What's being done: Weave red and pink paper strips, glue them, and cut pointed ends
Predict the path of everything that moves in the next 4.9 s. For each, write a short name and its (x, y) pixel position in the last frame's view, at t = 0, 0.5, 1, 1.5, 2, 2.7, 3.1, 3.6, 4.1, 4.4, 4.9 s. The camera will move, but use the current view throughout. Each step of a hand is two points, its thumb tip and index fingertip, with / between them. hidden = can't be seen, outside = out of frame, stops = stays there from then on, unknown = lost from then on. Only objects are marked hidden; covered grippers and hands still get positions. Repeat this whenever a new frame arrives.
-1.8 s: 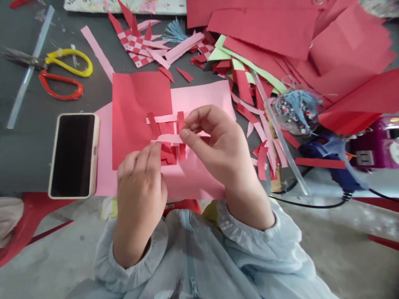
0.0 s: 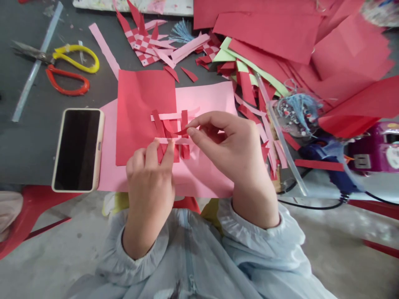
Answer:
left hand: (161, 167)/(172, 143) (163, 168)/(174, 147) (156, 171)/(170, 157) (146, 168)/(163, 164) (177, 175)/(191, 155) stops
right hand: (192, 130)/(186, 133) (196, 138)/(193, 139) (196, 145)/(196, 140) (200, 143)/(198, 140) (198, 136)/(196, 136) (201, 140)/(197, 132) (205, 133)/(198, 138) (203, 133)/(198, 136) (211, 134)/(198, 137) (213, 134)/(198, 135) (209, 137)/(196, 136)

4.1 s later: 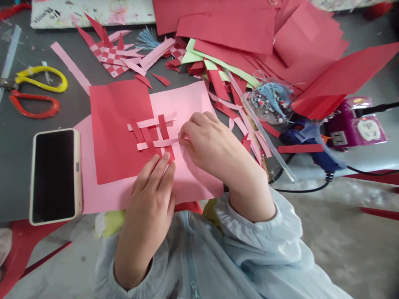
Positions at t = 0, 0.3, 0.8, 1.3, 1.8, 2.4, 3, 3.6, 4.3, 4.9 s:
pink paper strip: (161, 144) (161, 144) (161, 142) (161, 141) (162, 137) (161, 137) (167, 132) (165, 136) (166, 135) (165, 127)
right hand: (193, 137)/(182, 142) (194, 137)/(181, 140) (191, 140)/(179, 141) (191, 133)/(179, 135) (183, 133)/(175, 132) (176, 129)/(177, 135) (181, 122)/(181, 130) (177, 129)/(179, 133) (182, 132)/(178, 133) (177, 128)/(177, 126)

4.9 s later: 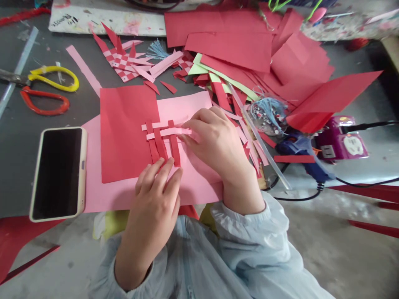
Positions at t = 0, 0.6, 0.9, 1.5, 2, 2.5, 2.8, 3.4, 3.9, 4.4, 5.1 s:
red and pink paper weave: (161, 139) (160, 139) (161, 140) (160, 143) (154, 140) (155, 141) (158, 136) (169, 128) (171, 123) (175, 122) (173, 120)
pink paper strip: (170, 131) (169, 137) (169, 137) (168, 139) (167, 138) (168, 138) (171, 134) (188, 124) (195, 115) (204, 112) (204, 113)
left hand: (171, 188)/(181, 169) (175, 189)/(184, 167) (174, 189)/(181, 167) (151, 164)/(154, 150) (139, 129)/(143, 117) (161, 132)/(150, 112) (165, 133)/(151, 96) (178, 128)/(141, 77) (204, 128)/(193, 126) (208, 135)/(197, 134) (205, 132)/(194, 131)
right hand: (181, 132)/(181, 131) (180, 139)/(178, 141) (181, 133)/(181, 140) (177, 137)/(179, 143) (181, 134)/(175, 140) (182, 133)/(175, 138) (177, 133)/(177, 132) (195, 122)/(193, 125) (202, 117)/(199, 121) (220, 106)/(216, 122) (238, 101)/(210, 113)

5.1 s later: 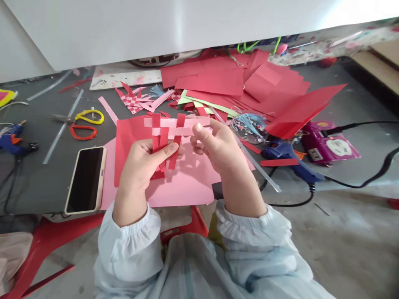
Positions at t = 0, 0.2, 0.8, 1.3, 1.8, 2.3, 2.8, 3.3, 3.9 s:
red and pink paper weave: (166, 137) (170, 138) (171, 135) (175, 136) (170, 138) (167, 138) (167, 138) (177, 138) (178, 140)
pink paper strip: (180, 131) (183, 135) (187, 132) (188, 131) (184, 136) (184, 135) (184, 135) (190, 132) (192, 140)
left hand: (181, 143)/(178, 143) (184, 146)/(182, 146) (183, 138)/(180, 138) (175, 140)/(171, 158) (183, 141)/(182, 144) (179, 140)/(179, 143) (179, 141)/(179, 144) unknown
right hand: (191, 124)/(189, 130) (190, 125)/(188, 129) (192, 123)/(193, 125) (195, 120)/(196, 123) (191, 126)/(189, 126) (198, 120)/(198, 121) (196, 122)/(198, 131) (194, 122)/(197, 128) (201, 120)/(199, 124)

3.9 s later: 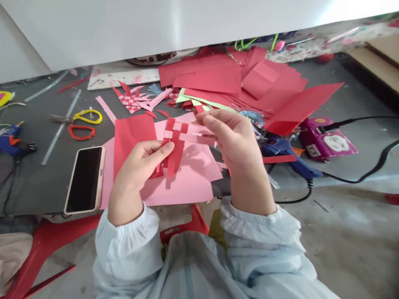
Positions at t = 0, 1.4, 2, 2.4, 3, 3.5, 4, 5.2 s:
red and pink paper weave: (176, 139) (175, 152) (166, 145) (172, 146) (173, 146) (173, 142) (173, 141) (156, 141)
pink paper strip: (190, 138) (181, 145) (179, 142) (182, 143) (183, 145) (183, 138) (183, 136) (167, 139)
left hand: (176, 144)/(171, 160) (177, 140)/(170, 143) (160, 133)/(156, 137) (168, 133)/(162, 135) (172, 136)/(168, 138) (184, 148)/(182, 149) (182, 148)/(181, 148) (161, 141)/(155, 139)
right hand: (198, 117)/(197, 122) (177, 149)/(181, 151) (195, 131)/(197, 122) (180, 140)/(185, 135) (181, 145)/(187, 144) (183, 139)/(188, 136) (185, 136)/(190, 133) (208, 129)/(207, 119)

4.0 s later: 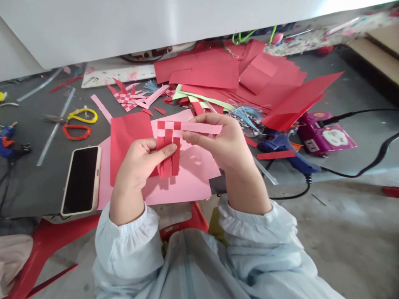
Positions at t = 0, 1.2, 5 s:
red and pink paper weave: (169, 140) (152, 140) hidden
pink paper strip: (180, 134) (164, 137) hidden
left hand: (179, 146)/(178, 146) (158, 140)/(152, 138) unknown
right hand: (181, 134)/(186, 131) (205, 126)/(204, 116) (256, 146)/(242, 143)

